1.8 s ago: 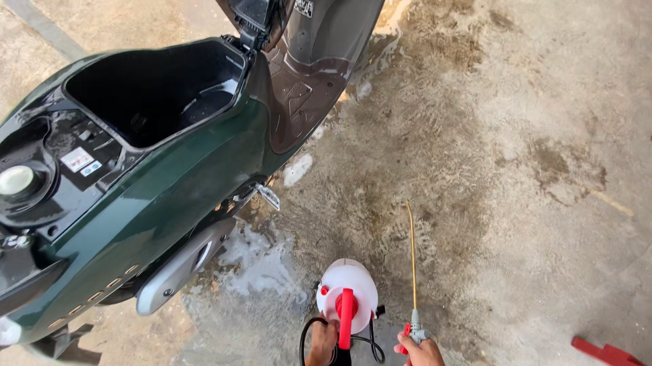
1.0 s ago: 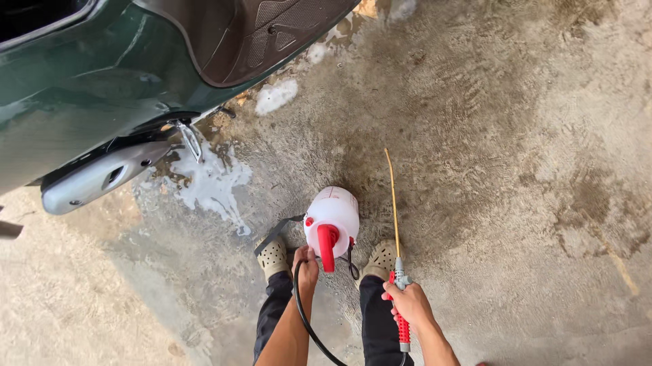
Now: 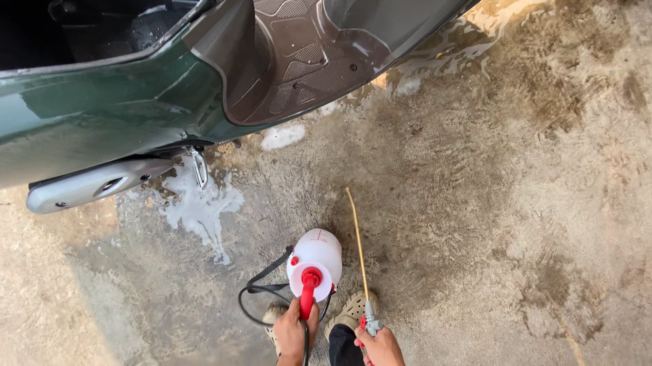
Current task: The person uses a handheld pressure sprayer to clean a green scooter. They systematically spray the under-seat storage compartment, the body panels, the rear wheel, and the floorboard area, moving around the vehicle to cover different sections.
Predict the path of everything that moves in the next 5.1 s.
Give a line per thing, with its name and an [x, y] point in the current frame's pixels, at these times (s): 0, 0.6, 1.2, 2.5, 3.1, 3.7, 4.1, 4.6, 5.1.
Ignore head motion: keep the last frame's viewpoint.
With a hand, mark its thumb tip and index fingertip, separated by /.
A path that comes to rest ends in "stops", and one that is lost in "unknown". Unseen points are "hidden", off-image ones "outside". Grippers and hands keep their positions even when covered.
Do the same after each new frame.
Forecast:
white sprayer tank with red pump handle: [314, 263] [326, 278] [319, 267] [335, 303] outside stops
brass spray wand with red and gray grip: [366, 290] [384, 279] [383, 262] [414, 276] outside outside outside outside [421, 359]
black sprayer hose: [307, 344] [356, 363] [358, 358] outside outside outside outside outside outside
left hand: [311, 302]/[303, 295] [347, 311]/[338, 317] [348, 296]/[339, 303] [354, 318]/[343, 319] outside outside outside outside outside
right hand: [357, 320]/[358, 326] [388, 306]/[391, 309] [395, 294]/[403, 304] [413, 321]/[412, 329] outside outside outside outside outside

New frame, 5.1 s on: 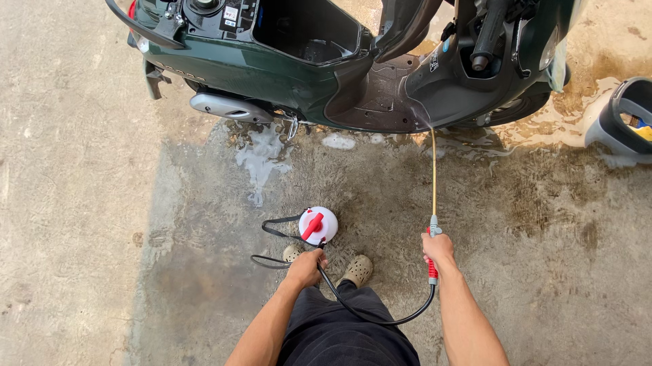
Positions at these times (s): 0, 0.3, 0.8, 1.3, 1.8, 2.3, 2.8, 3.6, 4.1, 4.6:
brass spray wand with red and gray grip: [434, 208] [452, 207] [458, 202] [448, 213] [443, 215] [454, 205] [472, 194] [462, 204] [460, 201] [455, 195]
black sprayer hose: [341, 302] [344, 296] [344, 294] [344, 295] [345, 296] [348, 290] [346, 284] [346, 287] [343, 289] [351, 297]
right hand: [424, 233]/[425, 245] [438, 231]/[438, 242] [441, 228]/[441, 241] [435, 236]/[436, 245] [433, 238]/[435, 246] [441, 230]/[443, 239] [453, 220]/[452, 230] [444, 228]/[445, 236] [444, 226]/[444, 234] [439, 221]/[440, 234]

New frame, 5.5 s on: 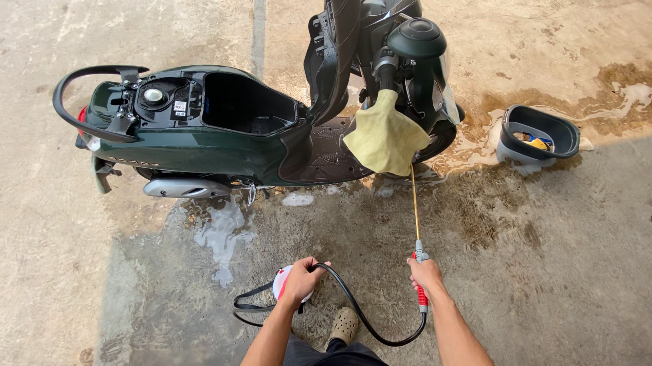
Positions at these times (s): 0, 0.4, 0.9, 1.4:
black sprayer hose: [351, 300] [349, 304] [347, 311] [347, 315]

